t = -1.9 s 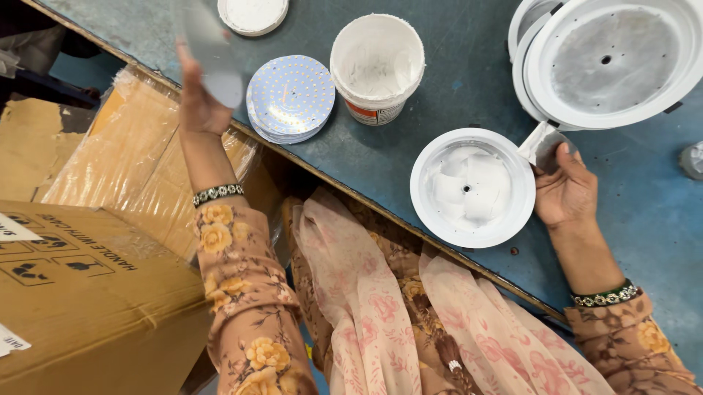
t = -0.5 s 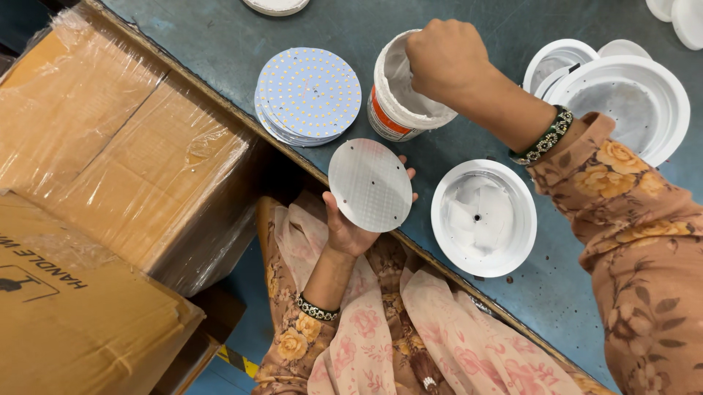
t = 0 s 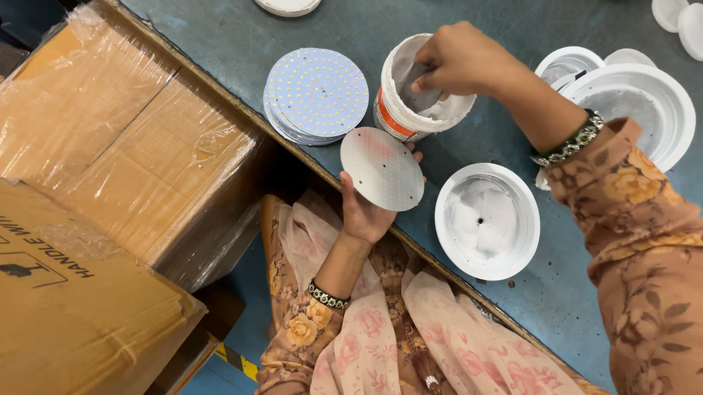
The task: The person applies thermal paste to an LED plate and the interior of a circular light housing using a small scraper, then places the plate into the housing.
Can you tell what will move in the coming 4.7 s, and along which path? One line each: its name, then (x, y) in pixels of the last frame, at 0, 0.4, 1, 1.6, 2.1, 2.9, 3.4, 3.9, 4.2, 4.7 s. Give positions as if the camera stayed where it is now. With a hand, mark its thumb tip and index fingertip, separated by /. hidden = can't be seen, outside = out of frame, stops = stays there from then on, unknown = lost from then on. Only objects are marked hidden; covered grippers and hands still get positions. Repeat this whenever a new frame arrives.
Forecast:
round LED plate: (382, 169) (383, 184) (380, 179) (409, 210) (408, 213) (432, 235) (435, 234) (437, 232) (438, 227) (435, 215)
small metal scraper: (418, 88) (470, 45) (498, 95) (447, 176) (455, 183) (459, 195) (479, 183) (467, 185) (460, 191) (458, 203)
left hand: (338, 173)/(388, 137) (348, 204)/(374, 138) (323, 179)/(373, 130) (365, 231)/(389, 144) (365, 240)/(392, 147) (417, 285)/(412, 155) (410, 276)/(419, 160) (419, 269)/(418, 161) (425, 259)/(419, 157) (431, 249)/(406, 151)
right hand: (420, 85)/(427, 73) (475, 45)/(472, 40) (517, 95)/(519, 86) (478, 177)/(478, 168) (485, 179)/(485, 172) (475, 203)/(475, 191) (495, 186)/(495, 178) (475, 190)/(475, 179) (477, 193)/(474, 182) (465, 207)/(465, 194)

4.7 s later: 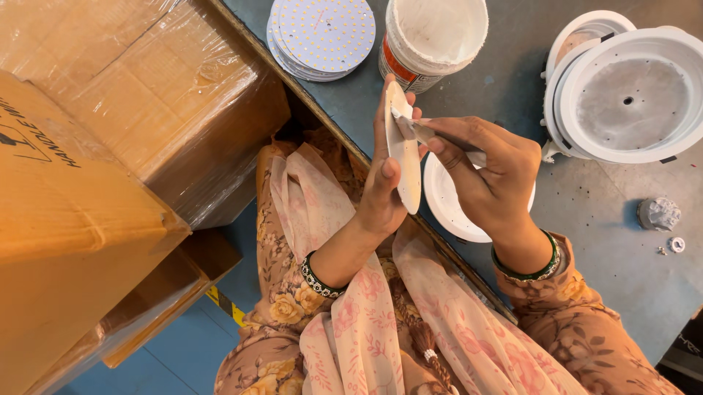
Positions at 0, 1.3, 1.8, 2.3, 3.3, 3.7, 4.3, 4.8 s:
round LED plate: (402, 147) (392, 151) (379, 151) (392, 172) (384, 164) (374, 156) (364, 150) (371, 154)
small metal scraper: (423, 132) (400, 174) (395, 190) (421, 202) (434, 126) (408, 128) (403, 149) (421, 157)
left hand: (385, 168)/(388, 87) (335, 138)/(396, 113) (326, 134)/(373, 107) (322, 135)/(406, 123) (316, 154)/(383, 110) (312, 145)/(371, 101) (296, 136)/(359, 101) (305, 140)/(366, 99)
right hand: (430, 137)/(431, 122) (418, 193)/(413, 179) (424, 209)/(411, 198) (457, 209)/(433, 206) (454, 138)/(453, 129) (423, 134)/(420, 122) (429, 156)/(418, 153) (438, 169)/(433, 163)

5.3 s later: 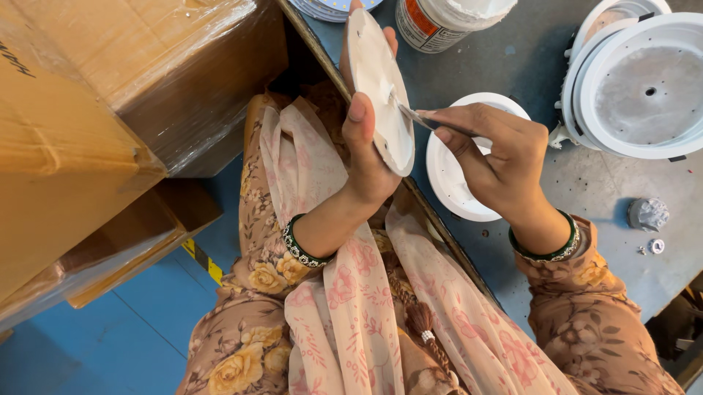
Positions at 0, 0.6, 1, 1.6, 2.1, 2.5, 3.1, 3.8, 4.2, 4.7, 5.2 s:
round LED plate: (381, 93) (369, 87) (357, 83) (382, 99) (356, 93) (401, 72) (397, 38) (389, 63) (398, 85) (414, 115) (413, 112)
small metal scraper: (424, 120) (413, 133) (410, 148) (549, 20) (509, 25) (503, 27) (489, 36) (559, 28) (500, 74) (441, 97) (452, 112)
left hand: (354, 104)/(361, 34) (338, 94)/(349, 32) (325, 95)/(329, 31) (312, 70)/(395, 37) (285, 66)/(365, 29) (340, 39)/(420, 20) (334, 1)/outside (312, 23)/(419, 8) (327, 52)/(429, 23) (376, 46)/(450, 65) (364, 42)/(448, 63)
right hand: (435, 128)/(434, 111) (428, 143)/(422, 127) (429, 165)/(422, 147) (559, 31)/(558, 24) (507, 50)/(498, 35) (510, 61)/(497, 42) (495, 66)/(484, 54) (590, 37)/(570, 15) (521, 83)/(521, 64) (463, 110)/(444, 114) (481, 117)/(463, 122)

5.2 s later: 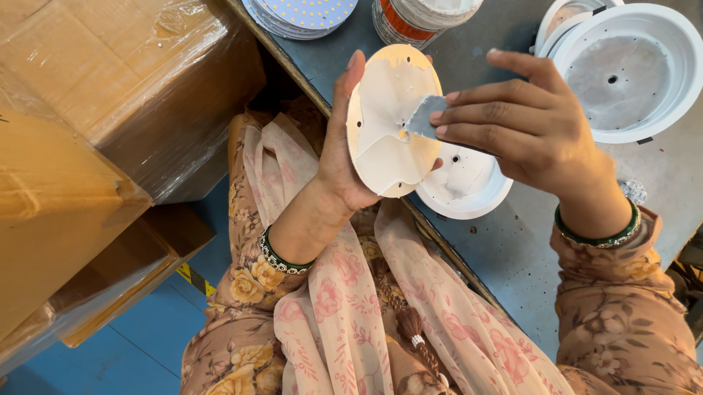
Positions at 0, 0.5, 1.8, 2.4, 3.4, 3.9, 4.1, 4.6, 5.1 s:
round LED plate: (395, 121) (384, 104) (343, 129) (450, 170) (411, 180) outside outside hidden hidden
small metal scraper: (432, 118) (424, 133) (554, 171) (584, 181) (596, 172) (564, 172) (557, 168) (549, 177) (593, 205)
white round light housing: (461, 160) (461, 160) (461, 160) (461, 160) (419, 174) outside outside hidden hidden
left hand: (341, 59)/(424, 71) (354, 105)/(376, 50) (293, 94)/(355, 92) (463, 222)/(496, 153) (366, 141)/(367, 125) outside outside outside (496, 123)/(481, 126)
right hand: (460, 121)/(443, 127) (441, 141)/(435, 121) (572, 169)/(564, 164) (602, 187)/(598, 184) (591, 187)/(591, 183) (578, 177)/(573, 173) (569, 176)/(566, 168) (561, 187)/(560, 179) (605, 214)/(603, 212)

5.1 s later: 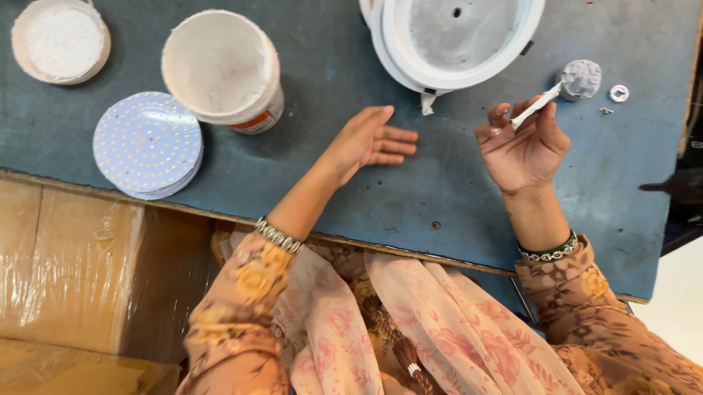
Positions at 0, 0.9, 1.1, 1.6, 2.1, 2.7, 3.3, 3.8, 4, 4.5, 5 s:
small metal scraper: (536, 106) (506, 101) (449, 120) (442, 164) (462, 145) (491, 148) (552, 150) (601, 142) (477, 139) (414, 134) (368, 150)
white round light housing: (461, 13) (461, 13) (461, 13) (461, 13) (461, 13) (461, 13) outside (386, 133) (384, 154) stops
cream cloth rag: (427, 102) (367, 185) (378, 179) (372, 190) (376, 213) (362, 161) (323, 114) stops
left hand: (392, 104)/(393, 105) (327, 161)/(334, 151) (341, 145)/(346, 130) (358, 136)/(373, 134) (370, 178)/(378, 172) (347, 113)/(349, 85) (473, 62)/(472, 45) (393, 197)/(401, 185) (402, 222)/(404, 201) (340, 145)/(334, 128) (342, 145)/(332, 127)
right hand: (554, 106)/(547, 108) (518, 103)/(518, 98) (465, 116)/(457, 116) (443, 144)/(438, 144) (468, 131)/(452, 134) (509, 138)/(501, 135) (560, 140)/(564, 137) (610, 150)/(602, 128) (501, 131)/(483, 127) (413, 140)/(405, 134) (388, 167)/(371, 172)

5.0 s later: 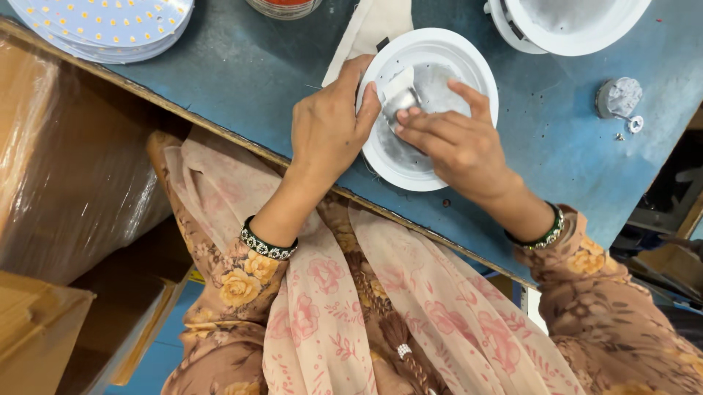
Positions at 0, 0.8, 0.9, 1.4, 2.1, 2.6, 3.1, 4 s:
small metal scraper: (402, 101) (496, 125) (485, 112) (450, 151) (412, 96) (413, 102) (407, 91) (419, 93)
white round light housing: (426, 110) (427, 131) (425, 132) (429, 130) (424, 133) stops
left hand: (376, 84)/(372, 57) (385, 111)/(376, 73) (380, 114)/(375, 73) (379, 107)/(378, 72) (385, 98)/(381, 70) (384, 98)/(381, 75) (386, 97)/(379, 69) (383, 98)/(380, 75)
right hand: (416, 128)/(397, 127) (503, 129)/(491, 119) (513, 105)/(498, 97) (470, 167)/(449, 157) (438, 100)/(420, 98) (439, 110)/(423, 108) (438, 102)/(414, 96) (446, 100)/(425, 97)

